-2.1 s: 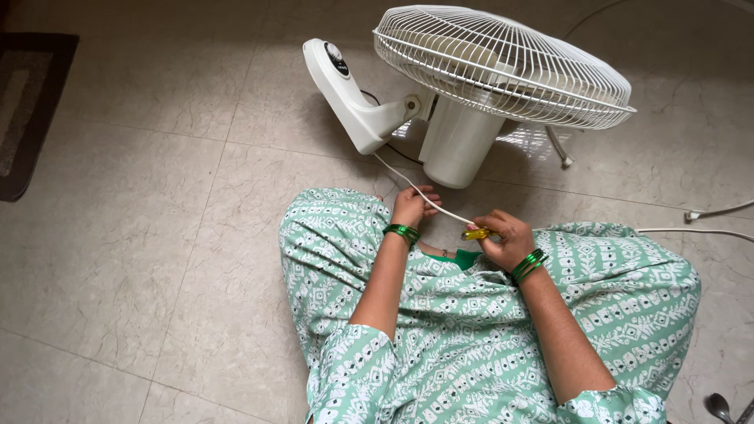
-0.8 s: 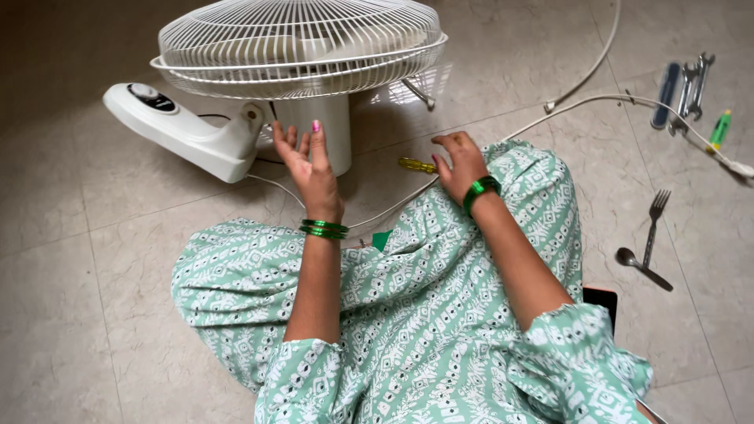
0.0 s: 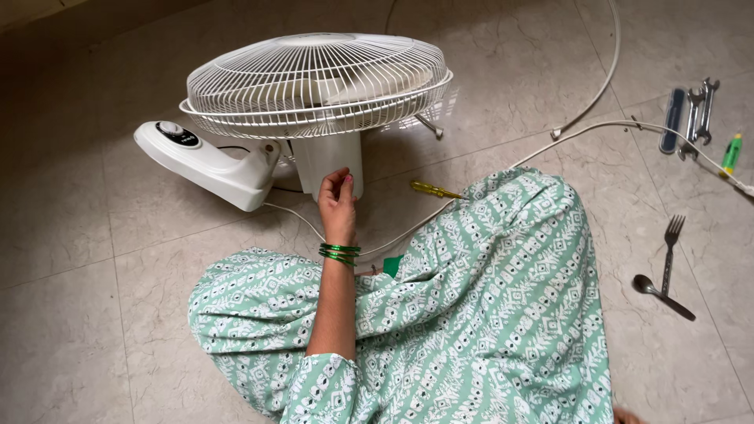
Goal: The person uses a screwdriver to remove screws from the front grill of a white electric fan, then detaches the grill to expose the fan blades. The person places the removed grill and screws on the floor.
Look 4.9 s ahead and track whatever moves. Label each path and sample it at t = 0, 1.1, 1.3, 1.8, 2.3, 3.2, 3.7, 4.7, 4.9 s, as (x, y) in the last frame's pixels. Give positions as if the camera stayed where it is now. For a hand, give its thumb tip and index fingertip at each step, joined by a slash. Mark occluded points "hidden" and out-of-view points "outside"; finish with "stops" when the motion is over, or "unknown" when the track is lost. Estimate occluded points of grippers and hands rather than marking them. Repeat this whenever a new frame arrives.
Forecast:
white electric fan body with blades: (304, 124) (301, 144) (296, 149) (262, 141) (255, 144) (250, 146) (256, 154) stops
white wire front grill: (317, 68) (312, 89) (315, 97) (282, 102) (281, 108) (281, 112) (286, 115) (283, 89) (287, 88)
left hand: (348, 178)/(347, 171) (303, 138)/(200, 141) (275, 152)/(178, 128) (192, 151)/(119, 99) (191, 165)/(114, 109) (186, 169)/(112, 116) (213, 166)/(139, 85) (244, 163)/(209, 101) (236, 146)/(189, 92)
right hand: (604, 370)/(598, 349) (444, 154)/(462, 103) (429, 166)/(439, 115) (396, 184)/(394, 148) (374, 189)/(376, 145) (366, 193)/(378, 125) (368, 189)/(388, 118) (358, 150)/(338, 115) (367, 132)/(351, 102)

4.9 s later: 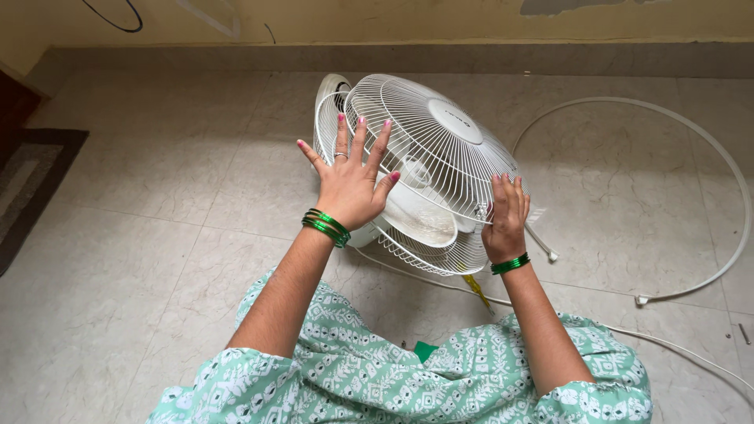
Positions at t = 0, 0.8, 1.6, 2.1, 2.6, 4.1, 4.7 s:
white electric fan body with blades: (401, 188) (402, 182) (401, 178) (406, 176) (403, 171) (379, 184) (372, 191)
white wire front grill: (438, 144) (562, 113) (749, 177) (565, 159) (558, 147) stops
yellow screwdriver: (476, 290) (476, 290) (476, 290) (476, 290) (476, 290) (476, 290) (502, 254)
left hand: (396, 174)/(389, 123) (389, 164)/(380, 118) (388, 156)/(376, 110) (389, 158)/(377, 112) (354, 161)/(336, 115) (307, 168)/(292, 131) (302, 141)/(288, 118)
right hand: (493, 206)/(494, 177) (618, 204)/(615, 192) (729, 278)/(731, 263) (612, 223)/(592, 220) (572, 221)/(564, 228) (471, 260)/(487, 253) (474, 277)/(477, 270)

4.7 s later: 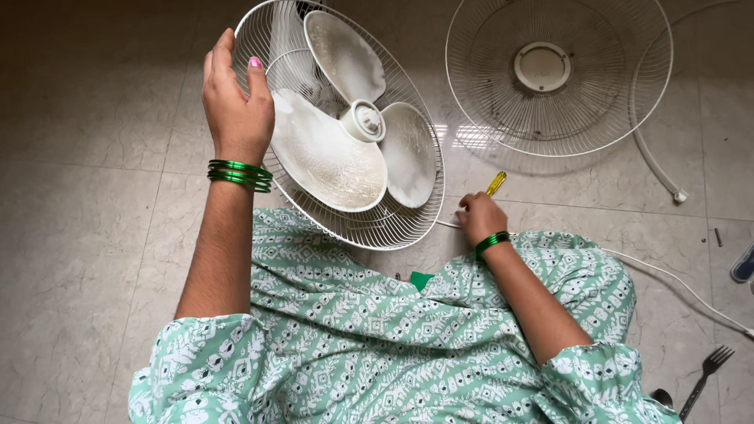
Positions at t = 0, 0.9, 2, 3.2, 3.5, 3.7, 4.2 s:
white electric fan body with blades: (348, 127) (354, 120) (326, 100) (309, 68) (313, 70) (315, 61) (315, 61)
white wire front grill: (549, 61) (549, 61) (549, 61) (549, 61) (579, 78) (594, 81) (598, 114)
left hand: (253, 68)/(230, 38) (256, 63)/(248, 20) (403, 233)/(427, 212) (381, 186)/(392, 169) (389, 196)/(417, 165) (408, 195)/(423, 161) (393, 157)/(420, 147)
right hand: (462, 214)/(464, 207) (441, 200)/(434, 196) (419, 184)/(412, 173) (572, 170)/(596, 185) (551, 174)/(564, 166) (567, 171)/(582, 166) (604, 218)/(605, 214)

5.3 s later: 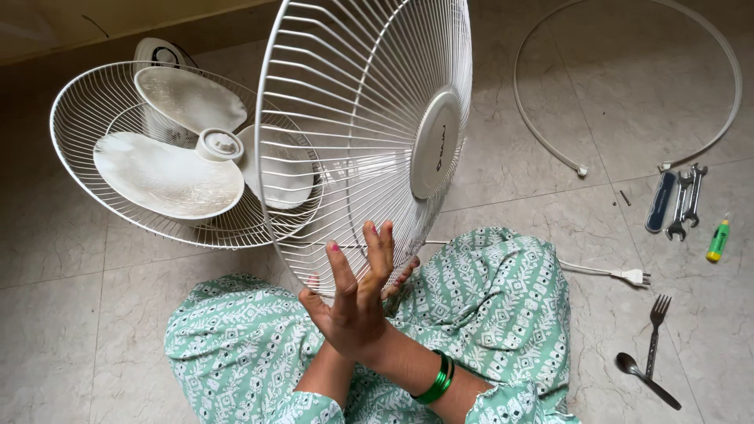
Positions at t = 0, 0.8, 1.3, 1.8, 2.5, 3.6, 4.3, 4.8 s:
white wire front grill: (383, 139) (427, 127) (427, 145) (419, 166) (372, 208) (340, 189) (344, 189) (332, 190)
yellow screwdriver: (406, 225) (406, 225) (429, 234) (554, 247) (456, 224) (424, 213) stops
left hand: (347, 260)/(381, 236) (382, 186)/(363, 177) (377, 203)/(354, 189) (398, 222)/(377, 211) (378, 268)/(388, 253) (405, 244)/(405, 213) (405, 242)/(411, 213) (407, 242)/(413, 214)
right hand: (299, 285)/(333, 248) (493, 197)/(486, 187) (418, 255)/(419, 254) (575, 220)/(560, 213) (467, 215)/(468, 210) (443, 217)/(442, 208) (436, 203)/(444, 197) (433, 210)/(438, 204)

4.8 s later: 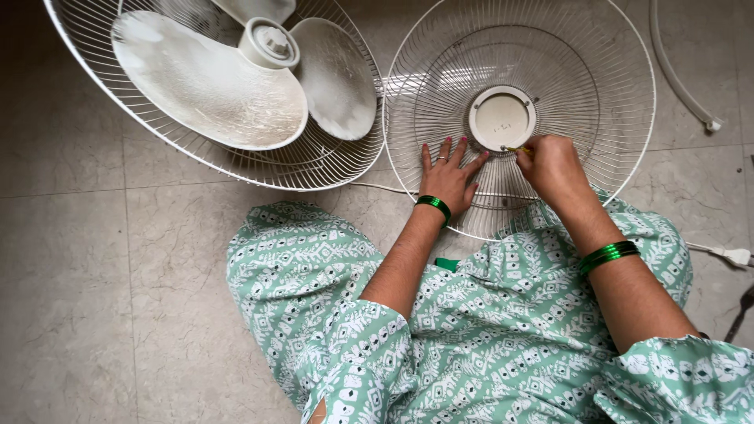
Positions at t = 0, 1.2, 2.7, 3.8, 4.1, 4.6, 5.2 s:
yellow screwdriver: (520, 151) hidden (515, 136) (520, 135) (517, 138) (518, 136) (536, 124)
left hand: (473, 185)/(486, 153) (478, 184)/(487, 151) (495, 147)/(501, 133) (504, 149)/(503, 131) (466, 164)/(466, 140) (462, 192)/(454, 146) (460, 192)/(452, 147)
right hand: (517, 152)/(523, 145) (522, 147)/(508, 143) (516, 140)/(510, 121) (509, 140)/(516, 126) (518, 135)/(521, 120) (522, 136)/(523, 117) (533, 127)/(531, 108)

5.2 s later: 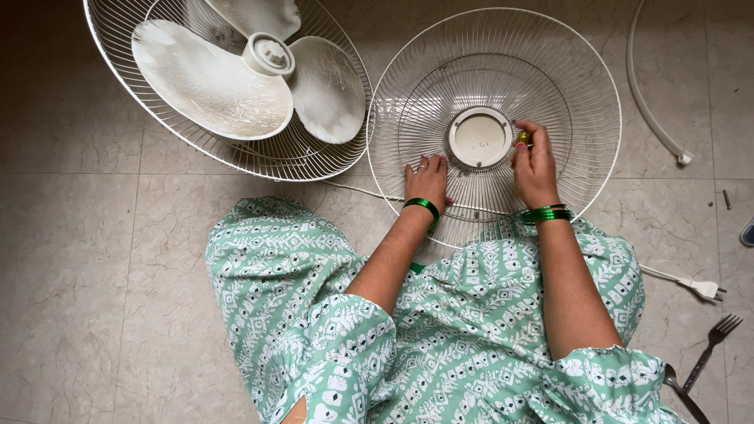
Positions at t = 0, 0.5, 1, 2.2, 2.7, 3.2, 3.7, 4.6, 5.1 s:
yellow screwdriver: (521, 139) (487, 161) (486, 163) (489, 162) (546, 147) (697, 192) (733, 203) (529, 113) (527, 116)
right hand: (518, 142)/(518, 124) (481, 169)/(487, 162) (487, 170)/(482, 157) (483, 169)/(486, 160) (522, 142)/(528, 142) (669, 185)/(673, 187) outside (530, 113)/(538, 104) (522, 115)/(532, 104)

